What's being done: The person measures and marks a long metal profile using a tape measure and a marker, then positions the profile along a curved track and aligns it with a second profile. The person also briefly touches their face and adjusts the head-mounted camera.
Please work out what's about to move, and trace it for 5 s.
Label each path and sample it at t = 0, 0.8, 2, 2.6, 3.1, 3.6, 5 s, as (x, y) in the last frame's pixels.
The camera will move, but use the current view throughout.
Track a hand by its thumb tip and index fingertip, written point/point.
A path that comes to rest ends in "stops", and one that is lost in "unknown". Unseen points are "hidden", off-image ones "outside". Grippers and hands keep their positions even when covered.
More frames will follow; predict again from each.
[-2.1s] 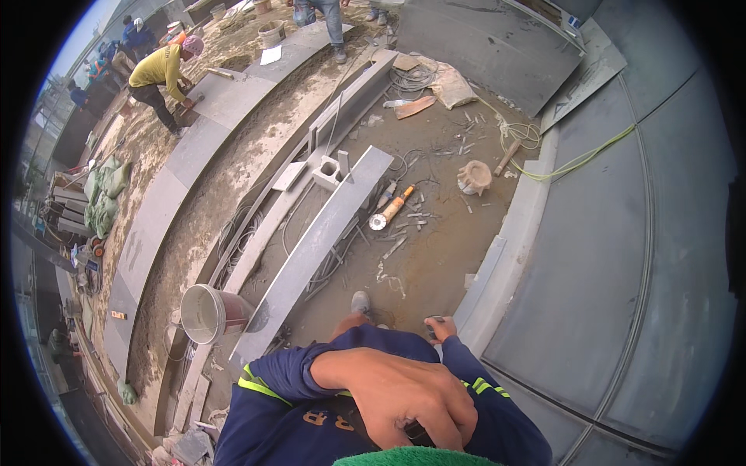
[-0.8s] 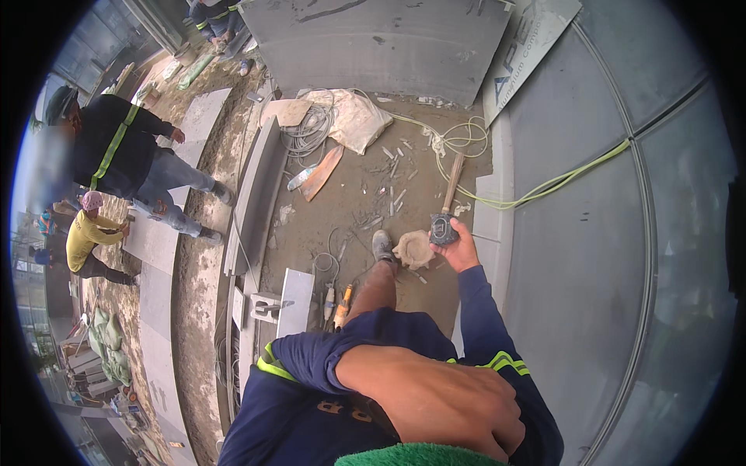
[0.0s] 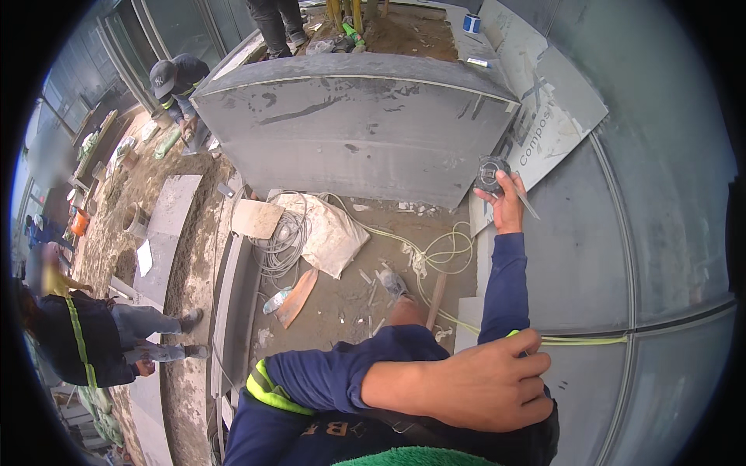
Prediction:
dark tape measure: (492, 175) (462, 79) hidden hidden hidden hidden hidden
pointed metal scribing blade: (526, 203) (469, 78) (308, 296) (257, 355) (240, 332) (227, 315) (249, 419)
long aluminium profile: (211, 415) (211, 415) (211, 415) (211, 415) (211, 415) (211, 415) (233, 369)
left hand: (514, 412)/(532, 395) (401, 116)/(387, 104) outside (365, 416)/(365, 417) (426, 368)/(433, 366) (362, 421)/(368, 414) (247, 413)/(254, 415)
right hand: (501, 168)/(498, 166) (464, 70)/(470, 72) (287, 294)/(269, 291) (263, 357)/(262, 355) (255, 331)/(256, 325) (228, 322)/(229, 319) (232, 316)/(228, 314)

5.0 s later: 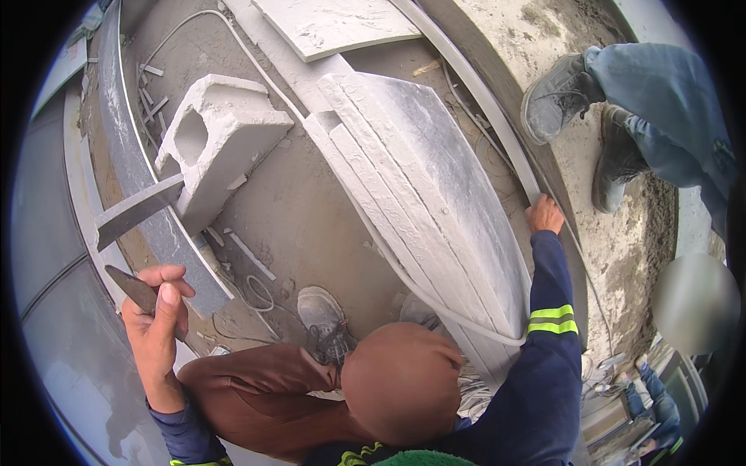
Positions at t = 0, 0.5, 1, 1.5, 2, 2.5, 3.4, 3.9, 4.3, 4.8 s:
pointed metal scribing blade: (142, 296) (175, 264) (267, 343) outside outside (184, 462) hidden (90, 292) (108, 273) (117, 266)
long aluminium profile: (460, 68) (472, 78) outside hidden hidden hidden hidden (62, 233) (85, 205) (95, 201)
left hand: (167, 286)/(176, 271) (210, 255)/(214, 237) (287, 360)/(295, 336) outside outside (182, 463)/(192, 457) unknown
right hand: (532, 207)/(542, 203) (538, 240)/(556, 220) (604, 351)/(621, 300) unknown

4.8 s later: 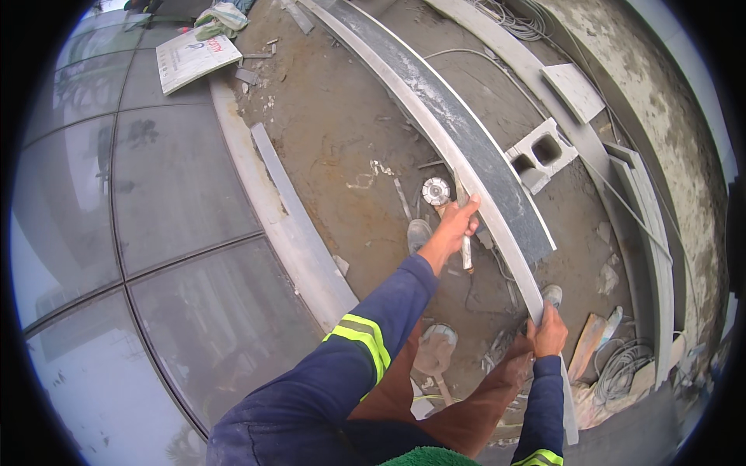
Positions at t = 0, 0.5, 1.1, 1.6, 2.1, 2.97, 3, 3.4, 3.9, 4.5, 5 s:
pointed metal scribing blade: (464, 221) (465, 221) (460, 212) (457, 208) (457, 209) (513, 287) (513, 280) (497, 253) (494, 185) outside (408, 78)
long aluminium profile: (459, 165) (464, 170) (476, 190) (478, 187) (477, 183) (465, 155) (465, 155) (465, 155) (392, 68) (323, 15) (323, 15)
left hand: (479, 195)/(475, 202) (480, 197)/(477, 206) (478, 194)/(473, 199) (480, 195)/(473, 195) (480, 194)/(471, 193) (413, 268)/(413, 269) (401, 266)/(403, 269) (340, 242)/(336, 236) (417, 111)/(394, 92) (373, 137)/(374, 138) (379, 111)/(367, 99)
right hand: (532, 322)/(546, 301) (531, 320)/(545, 300) (525, 301)/(537, 288) (525, 290)/(535, 266) (525, 284)/(540, 262) (505, 303)/(506, 301) (507, 298)/(507, 297) (498, 265)/(501, 258) (492, 199)/(499, 188) (324, 6)/outside (406, 90)/(412, 82)

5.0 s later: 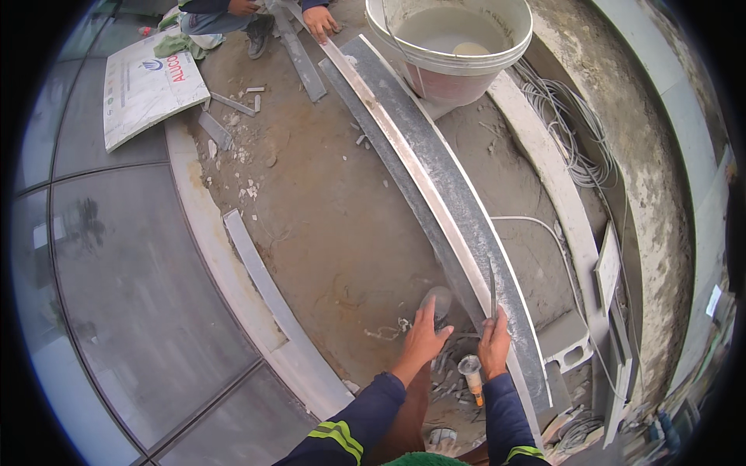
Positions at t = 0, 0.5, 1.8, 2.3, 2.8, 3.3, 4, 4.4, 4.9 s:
pointed metal scribing blade: (493, 298) (495, 260) (374, 74) (355, 63) (365, 70) (506, 357) (500, 384) (472, 316) (364, 221)
long aluminium profile: (436, 204) (447, 219) (284, 10) stops
left hand: (450, 328)/(430, 295) (477, 288)/(457, 245) (418, 368)/(408, 358) (406, 352)/(398, 343) (408, 359)/(400, 350) (420, 372)/(410, 361) (439, 401)/(426, 391) (404, 385)/(395, 368) (303, 293)/(301, 293)
right hand: (492, 323)/(498, 307) (500, 278)/(505, 255) (383, 94)/(383, 81) (361, 75)/(363, 72) (373, 95)/(374, 78) (499, 373)/(502, 370) (496, 394)/(502, 385) (473, 325)/(476, 310) (374, 133)/(377, 119)

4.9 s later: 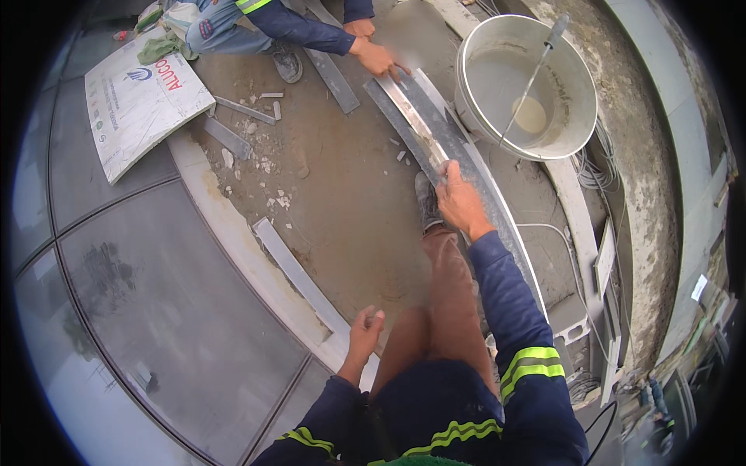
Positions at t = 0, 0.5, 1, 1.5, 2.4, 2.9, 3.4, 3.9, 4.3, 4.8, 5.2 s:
pointed metal scribing blade: (439, 262) (344, 192) (349, 177) (363, 180) (381, 179) (386, 181) (387, 182) (374, 213) (356, 198) (374, 286) (417, 355)
left hand: (382, 314)/(373, 309) (334, 168)/(348, 177) (349, 159)/(362, 172) (366, 162)/(379, 181) (385, 167)/(396, 185) (391, 169)/(403, 188) (393, 171)/(405, 189) (377, 191)/(388, 206) (348, 167)/(372, 187) (374, 252)/(386, 273) (424, 346)/(421, 338)
right hand: (443, 185)/(445, 171) (412, 110)/(402, 96) (409, 91)/(395, 80) (394, 75)/(403, 79) (393, 75)/(405, 79) (408, 98)/(392, 81) (406, 85)/(389, 74) (438, 221)/(439, 212) (458, 296)/(461, 291) (375, 324)/(403, 305) (407, 379)/(411, 369)

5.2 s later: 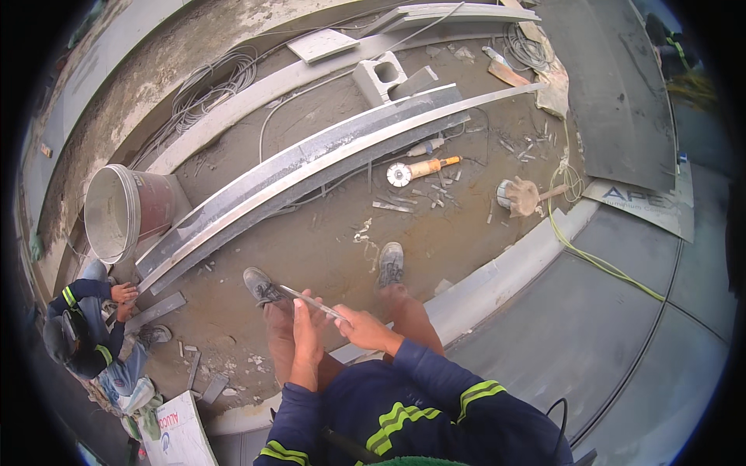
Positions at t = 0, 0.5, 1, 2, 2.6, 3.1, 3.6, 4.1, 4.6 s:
pointed metal scribing blade: (315, 304) (537, 208) (510, 101) (483, 88) (487, 92) (320, 150) (321, 156) (320, 153) (319, 150)
long aluminium profile: (315, 168) (315, 168) (315, 168) (390, 141) (371, 142) (309, 172) (315, 173) (338, 159) (317, 170)
left hand: (293, 300)/(310, 292) (416, 231)/(419, 235) (411, 137)/(408, 148) (403, 121)/(400, 141) (391, 141)/(364, 167) (361, 149)/(330, 169) stops
right hand: (341, 320)/(334, 311) (526, 214)/(524, 215) (504, 109)/(506, 109) (477, 100)/(478, 98) (497, 100)/(490, 93) (348, 141)/(326, 143) (346, 148)/(325, 153) (521, 81)/(505, 81) (343, 145)/(324, 142)

